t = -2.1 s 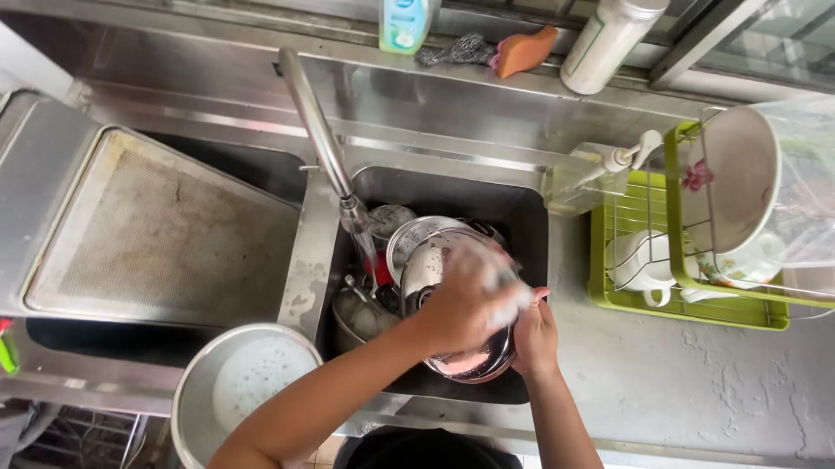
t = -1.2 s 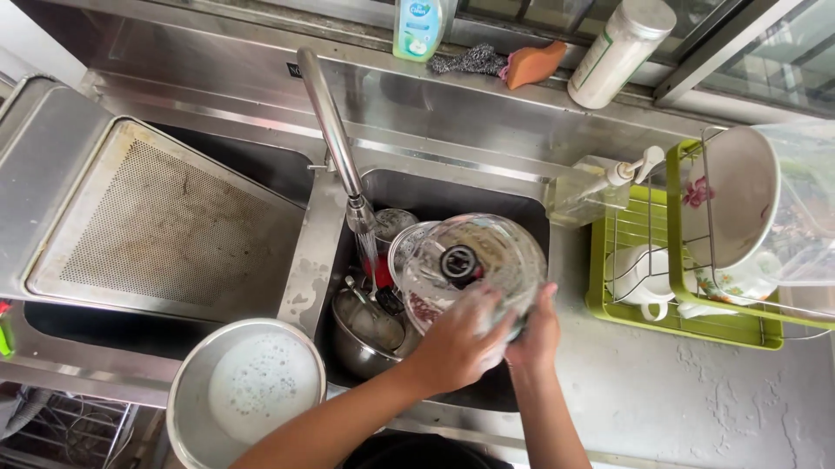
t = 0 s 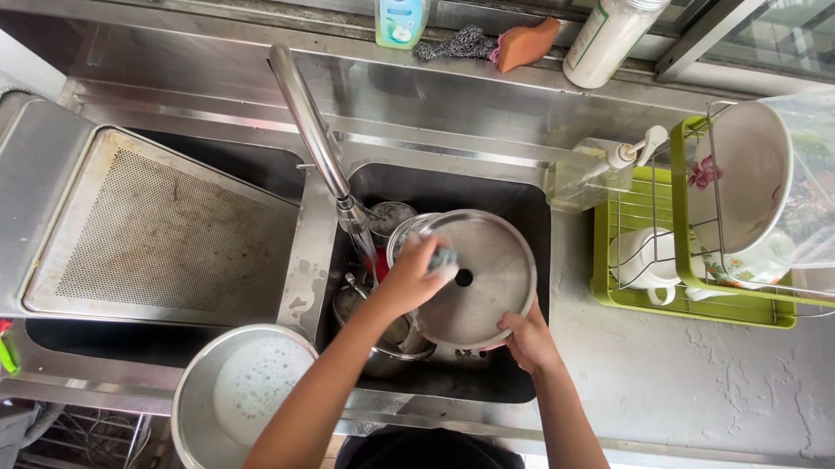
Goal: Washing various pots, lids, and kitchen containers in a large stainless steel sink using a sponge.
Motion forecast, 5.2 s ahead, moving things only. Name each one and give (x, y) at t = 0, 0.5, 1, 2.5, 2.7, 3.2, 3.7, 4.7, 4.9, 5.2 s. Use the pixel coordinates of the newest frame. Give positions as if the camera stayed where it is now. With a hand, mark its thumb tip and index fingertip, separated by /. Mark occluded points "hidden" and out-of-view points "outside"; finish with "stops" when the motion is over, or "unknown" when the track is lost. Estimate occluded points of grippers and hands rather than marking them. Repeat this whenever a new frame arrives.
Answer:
steel pot lid with black knob: (470, 278) (457, 288) (456, 286) (442, 257) (439, 243) stops
dark green scouring sponge: (442, 259) (490, 319) (498, 303) (242, 382) stops
steel faucet with spray head: (354, 219) (354, 219) (354, 219) (354, 219) (354, 219) (354, 219) (354, 219) (354, 219) (354, 219) (326, 215)
left hand: (453, 274)/(449, 251) (477, 338)/(489, 330) (482, 326)/(494, 299) (360, 212)/(366, 203) (357, 213)/(368, 208) (392, 232)/(384, 226) (371, 218)/(367, 210) (383, 227)/(371, 212) (370, 213)/(360, 210) (331, 247)/(338, 211)
right hand: (500, 323)/(512, 277) (501, 331)/(502, 291) (489, 332)/(501, 291) (476, 285)/(483, 301) (433, 259)/(440, 252) (378, 211)/(348, 223) (354, 215)/(330, 222) (353, 211)/(341, 215) (347, 211)/(335, 222) (428, 217)/(430, 217)

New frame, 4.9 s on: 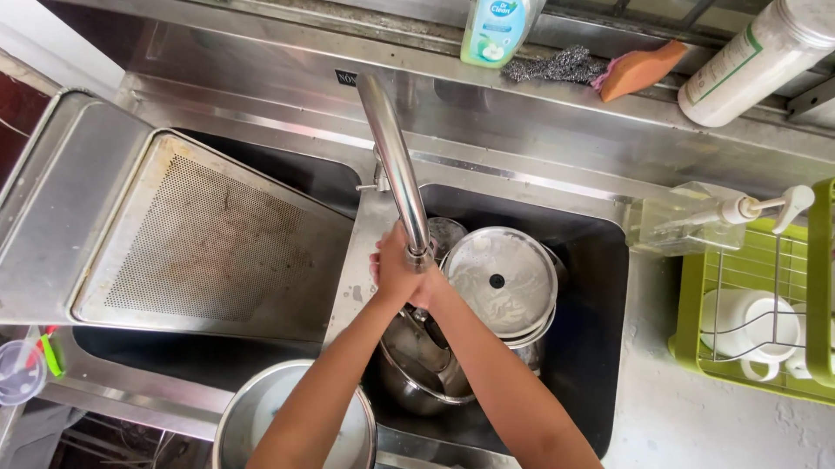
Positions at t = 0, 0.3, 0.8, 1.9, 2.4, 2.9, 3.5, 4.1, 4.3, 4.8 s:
steel pot lid with black knob: (497, 280) (497, 280) (511, 272) (523, 273) (511, 290) (517, 289) (513, 311) (517, 326) (523, 334) (537, 340)
steel faucet with spray head: (417, 255) (381, 254) (462, 254) (507, 265) (472, 235) (523, 277) (484, 281) (481, 275) (489, 262) (478, 284)
left hand: (422, 244)/(411, 239) (379, 281)/(388, 241) (460, 246)/(456, 236) (490, 233)/(500, 230) (485, 212)/(489, 196) (497, 229)/(511, 227) (479, 239)/(487, 239) (476, 242)/(487, 244) (484, 228)/(497, 222) (481, 241)/(492, 247)
right hand: (397, 239)/(382, 248) (480, 244)/(482, 244) (556, 266)/(560, 260) (574, 243)/(571, 239) (561, 255)/(557, 247) (530, 251)/(527, 239) (534, 268)/(525, 248) (554, 277)/(542, 257) (563, 278)/(546, 260) (566, 282)/(564, 270)

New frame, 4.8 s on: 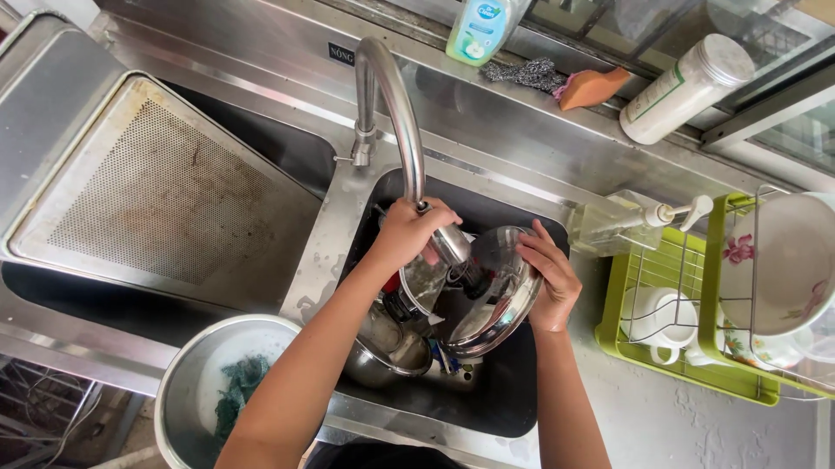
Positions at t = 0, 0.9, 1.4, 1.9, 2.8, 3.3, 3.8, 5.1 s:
steel pot lid with black knob: (493, 292) (508, 286) (509, 316) (502, 326) (516, 348) outside outside hidden
steel faucet with spray head: (447, 242) (419, 252) (450, 234) (421, 241) (411, 241) (411, 236) (406, 235) (395, 235)
left hand: (451, 214)/(459, 223) (419, 221)/(425, 232) (438, 210)/(452, 216) (427, 215)/(430, 225) (412, 217)/(417, 223) (411, 209)/(417, 214) (406, 208)/(411, 214) (407, 221)/(399, 222)
right hand: (518, 260)/(517, 247) (560, 263)/(566, 250) (543, 284)/(541, 261) (517, 297)/(506, 296) (569, 370)/(561, 341) outside outside (724, 375)/(711, 364)

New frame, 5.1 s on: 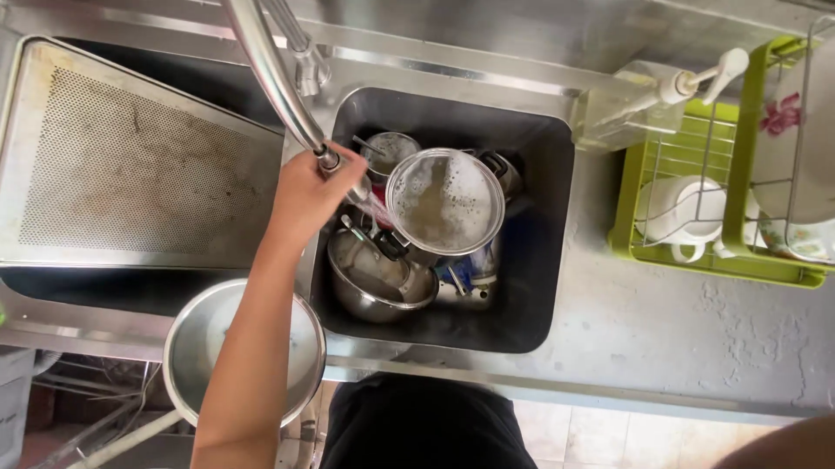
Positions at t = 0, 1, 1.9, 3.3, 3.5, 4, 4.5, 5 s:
dark green scouring sponge: hidden (286, 323) (364, 256) (415, 205) (402, 203) (349, 209) (268, 334) (285, 320)
steel faucet with spray head: (350, 184) (325, 162) stops
steel ladle: hidden (366, 226) (433, 255) (433, 259) (429, 254) (401, 246) (377, 218) (360, 209)
left hand: (359, 165)/(354, 166) (287, 345)/(269, 312) (373, 274)/(363, 237) (419, 214)/(402, 184) (412, 214)/(396, 175) (354, 219)/(349, 202) (266, 360)/(255, 328) (281, 340)/(277, 314)
right hand: (754, 308)/(738, 296) (375, 247)/(376, 236) (502, 238)/(461, 263) (431, 265)/(420, 256) (435, 270)/(422, 261) (389, 242)/(380, 239) (369, 219)/(362, 215) (345, 185)/(338, 203)

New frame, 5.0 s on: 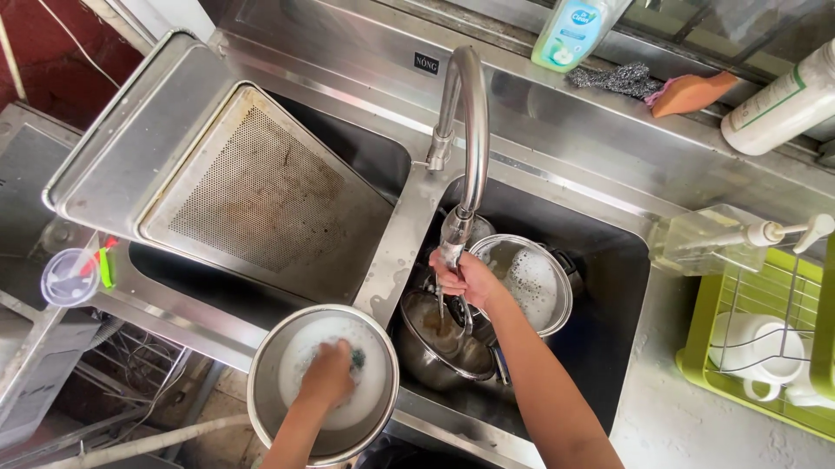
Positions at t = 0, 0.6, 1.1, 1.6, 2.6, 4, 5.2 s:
steel ladle: (453, 274) (453, 263) (465, 214) (468, 276) (454, 267) (614, 341) (775, 339)
left hand: (341, 378)/(343, 351) (341, 378)/(344, 352) (341, 378)/(344, 352) (343, 379)/(344, 353) (340, 375)/(344, 350) (356, 398)/(364, 378) (343, 378)/(342, 359)
right hand: (445, 250)/(434, 263) (445, 238)/(441, 234) (463, 212)/(469, 188) (457, 259)/(453, 257) (444, 238)/(437, 243) (623, 371)/(620, 353) (500, 340)/(506, 339)

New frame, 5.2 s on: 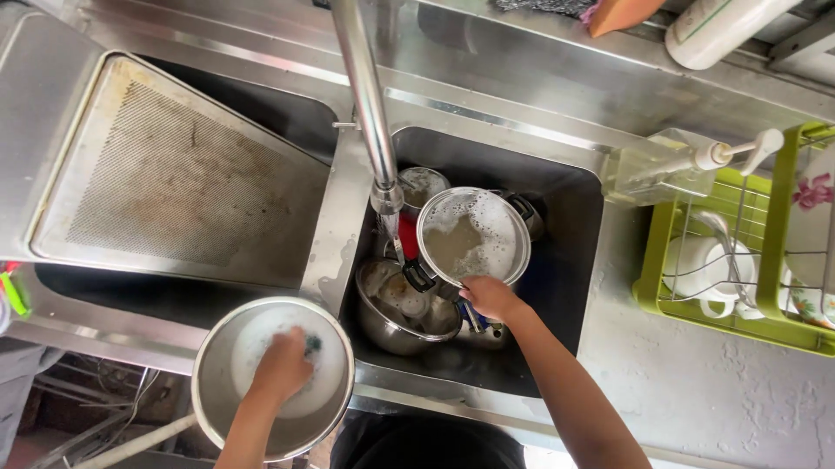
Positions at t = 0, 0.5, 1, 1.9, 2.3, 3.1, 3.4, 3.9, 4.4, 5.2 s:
dark green scouring sponge: (309, 344) (310, 344) (312, 340) (312, 335) (303, 345) (307, 364) (508, 285) (537, 271) (462, 244) (494, 305)
steel pot with black handles: (472, 240) (473, 234) (482, 259) (523, 297) (511, 311) (506, 320) stops
small steel bowl: hidden hidden hidden (508, 225) (508, 225) (492, 217) (474, 236) (495, 244) (500, 284) (470, 279)
left hand: (302, 362)/(299, 343) (302, 360)/(300, 341) (306, 359)/(303, 338) (307, 353)/(303, 334) (310, 356)/(299, 328) (302, 344)/(300, 319) (506, 304)/(505, 284) (531, 298)/(550, 274) (460, 231)/(465, 230) (491, 292)/(511, 256)
right hand: (462, 293)/(468, 292) (468, 277)/(474, 278) (492, 237)/(508, 247) (582, 294)/(566, 314) (544, 290)/(549, 295) (519, 208)/(517, 213) (517, 248)/(505, 257) (524, 280)/(524, 260) (548, 272)/(531, 255) (497, 311)/(509, 265)

